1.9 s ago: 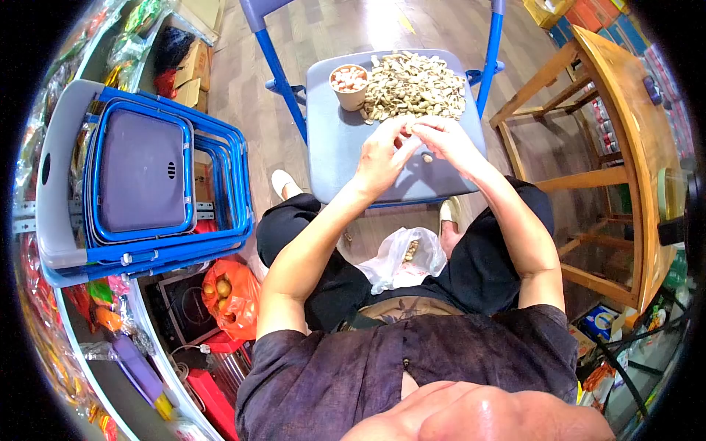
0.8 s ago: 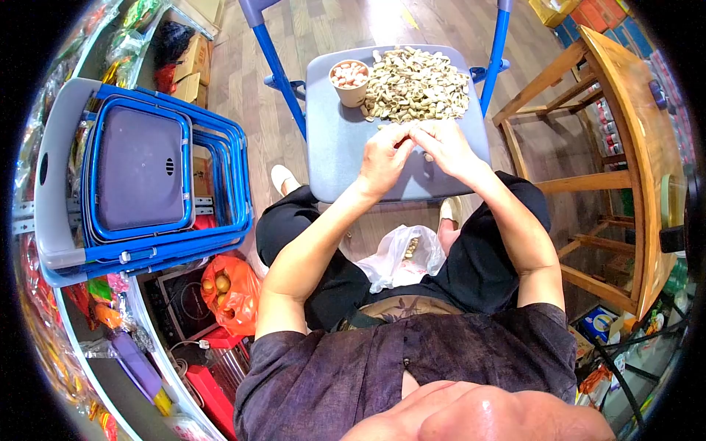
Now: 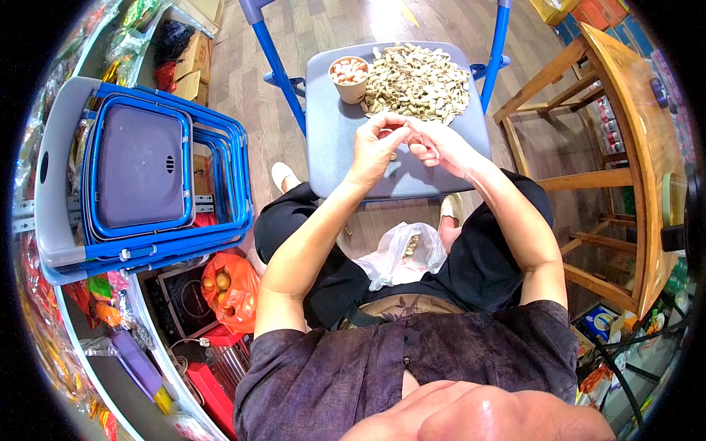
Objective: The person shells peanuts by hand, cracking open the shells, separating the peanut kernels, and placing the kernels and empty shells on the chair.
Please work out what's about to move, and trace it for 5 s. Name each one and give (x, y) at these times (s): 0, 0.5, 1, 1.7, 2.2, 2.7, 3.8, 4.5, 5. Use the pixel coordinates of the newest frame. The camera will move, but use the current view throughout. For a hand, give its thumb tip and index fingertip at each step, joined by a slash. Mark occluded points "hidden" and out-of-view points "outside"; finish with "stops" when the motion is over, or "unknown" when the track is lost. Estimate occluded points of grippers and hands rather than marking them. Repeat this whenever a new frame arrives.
peanut in its shell: (406, 126) (399, 118) (395, 117) (403, 128) (394, 124) (390, 122) (390, 125) hidden hidden
left hand: (407, 130)/(407, 123) (400, 123)/(398, 121) (393, 122)/(392, 121) (401, 132)/(400, 132) (384, 114)/(392, 113) (383, 115)/(390, 114) (384, 129)/(388, 122) (353, 65)/(357, 58) (356, 84)/(363, 78)
right hand: (413, 118)/(409, 142) (403, 114)/(402, 136) (400, 115)/(395, 136) (403, 125)/(396, 147) (404, 120)/(391, 130) (394, 122)/(391, 135) (395, 130)/(396, 129) (423, 113)/(425, 109) (433, 100)/(432, 97)

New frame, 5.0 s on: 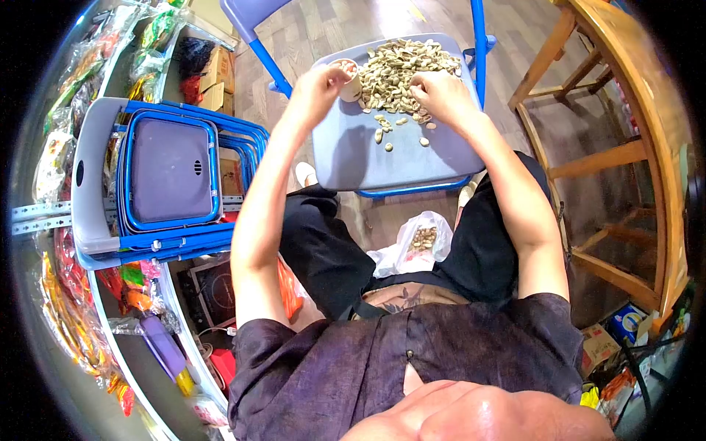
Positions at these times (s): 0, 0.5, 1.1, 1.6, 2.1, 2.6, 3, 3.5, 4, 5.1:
peanut in its shell: (378, 136) (373, 136) (384, 104) (387, 109) (389, 110) (384, 107) (384, 106) (388, 105) (376, 105) (377, 109)
left hand: (338, 84)/(345, 77) (374, 135)/(381, 129) (379, 107)/(388, 100) (385, 112)/(389, 110) (389, 121)/(391, 112) (384, 113)/(384, 108) (385, 111)/(383, 109) (386, 108)/(385, 107) (364, 102)/(374, 95) (375, 109)/(388, 106)
right hand: (414, 88)/(416, 86) (404, 96)/(408, 97) (384, 106)/(385, 115) (387, 112)/(391, 126) (387, 111)/(396, 123) (389, 98)/(389, 122) (386, 99)/(388, 124) (391, 101)/(392, 120) (392, 99)/(383, 117) (380, 112)/(381, 125)

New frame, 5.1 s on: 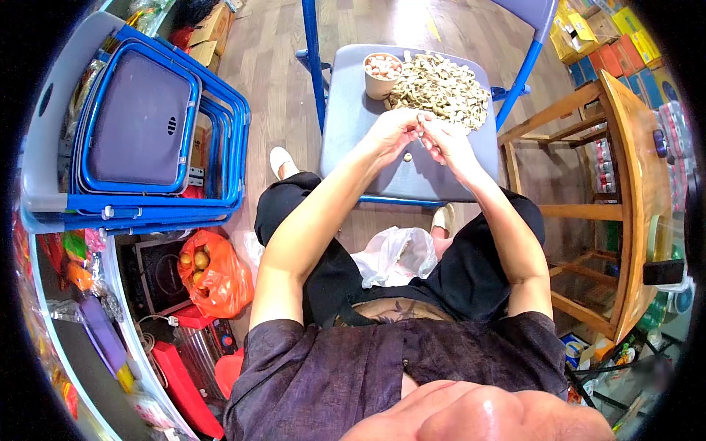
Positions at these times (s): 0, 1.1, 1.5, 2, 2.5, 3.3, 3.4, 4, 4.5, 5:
peanut in its shell: (443, 161) (443, 161) (443, 161) (443, 161) (443, 161) (437, 166) (442, 163) (490, 144) (469, 140) (453, 142)
left hand: (421, 118)/(432, 119) (420, 115)/(432, 117) (412, 112)/(419, 108) (422, 127)/(422, 117) (414, 123)/(419, 116) (393, 55)/(395, 57) (393, 45)/(398, 46) (473, 141)/(478, 130) (462, 139)/(464, 133) (451, 142)/(451, 139)
right hand: (426, 123)/(419, 135) (429, 124)/(424, 137) (440, 117)/(432, 129) (429, 120)/(429, 133) (437, 121)/(435, 133) (441, 167)/(445, 160) (441, 165)/(447, 164) (511, 141)/(494, 153) (481, 141)/(470, 160) (455, 143)/(452, 164)

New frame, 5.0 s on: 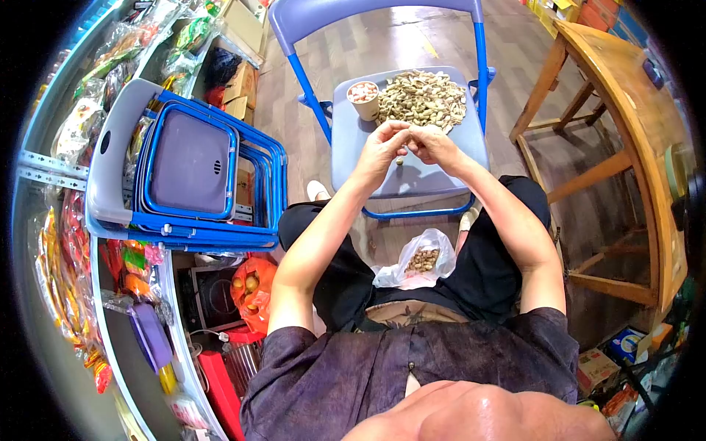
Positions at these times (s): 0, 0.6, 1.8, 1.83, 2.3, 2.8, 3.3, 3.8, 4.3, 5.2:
translucent white plastic bag with peanuts: (419, 260) (419, 260) (419, 260) (419, 260) (419, 260) (419, 260) (419, 260) (423, 267) (438, 255) (386, 248)
left hand: (406, 131)/(410, 130) (407, 123)/(406, 117) (407, 125)/(411, 123) (406, 126)/(411, 123) (408, 137)/(399, 117) (410, 132)/(399, 106) (399, 219)/(404, 220) (396, 293)/(395, 267) (421, 259)/(428, 253) (437, 232)/(436, 232)
right hand: (410, 131)/(416, 150) (416, 113)/(414, 136) (427, 122)/(424, 140) (428, 121)/(425, 140) (419, 129)/(424, 135) (477, 88)/(449, 82) (417, 181)/(421, 180) (455, 248)/(458, 239) (438, 247)/(447, 248) (415, 242)/(417, 250)

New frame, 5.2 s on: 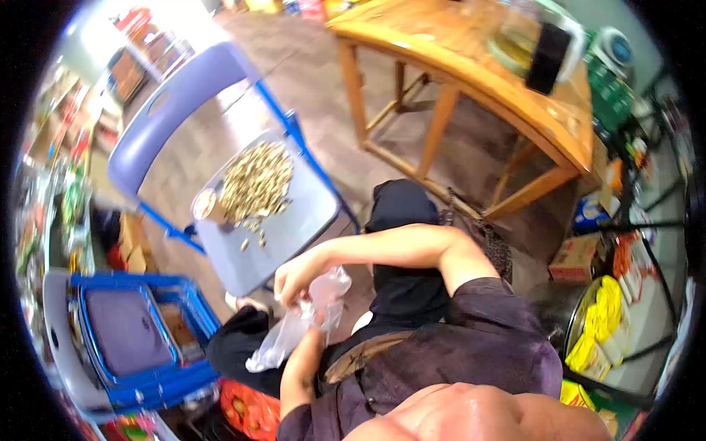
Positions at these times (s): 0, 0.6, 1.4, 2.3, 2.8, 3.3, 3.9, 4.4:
translucent white plastic bag with peanuts: (303, 316) (306, 313) (313, 294) stops
peanut in its shell: (244, 245) (244, 245) (244, 245) (244, 245) (244, 245) (244, 245) (244, 245) (250, 228)
left hand: (339, 274)/(339, 275) (334, 289)/(330, 289) (284, 295)/(285, 295) (202, 228)/(206, 231) (263, 228)/(260, 227) (271, 233)/(265, 228) (229, 246)/(229, 238) (248, 231)/(248, 224)
right hand: (291, 307)/(300, 311) (298, 292)/(307, 295) (278, 268)/(276, 267) (247, 214)/(234, 209) (250, 194)/(233, 185) (265, 186)/(255, 173) (271, 208)/(274, 205) (268, 225)/(278, 220)

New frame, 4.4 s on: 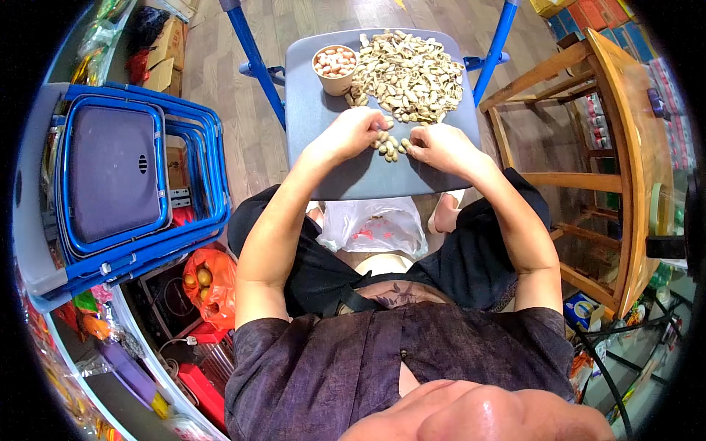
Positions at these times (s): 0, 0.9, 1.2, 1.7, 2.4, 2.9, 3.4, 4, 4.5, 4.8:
peanut in its shell: (407, 143) (407, 142) (417, 113) (404, 101) (402, 104) (410, 102) (412, 98) (405, 99) (410, 103) (405, 97)
left hand: (373, 131)/(379, 123) (390, 115)/(388, 113) (383, 98)/(394, 79) (397, 107)/(397, 96) (405, 111)/(409, 100) (408, 116)/(410, 102) (408, 107)/(409, 95) (403, 106)/(406, 103) (403, 101)/(405, 102) (390, 92)/(400, 94)
right hand: (412, 148)/(421, 148) (412, 149)/(421, 146) (423, 105)/(423, 121) (420, 92)/(409, 114) (406, 109)/(408, 114) (416, 112)/(414, 115) (420, 93)/(422, 121) (411, 95)/(406, 121) (414, 98)/(407, 121) (420, 96)/(410, 120)

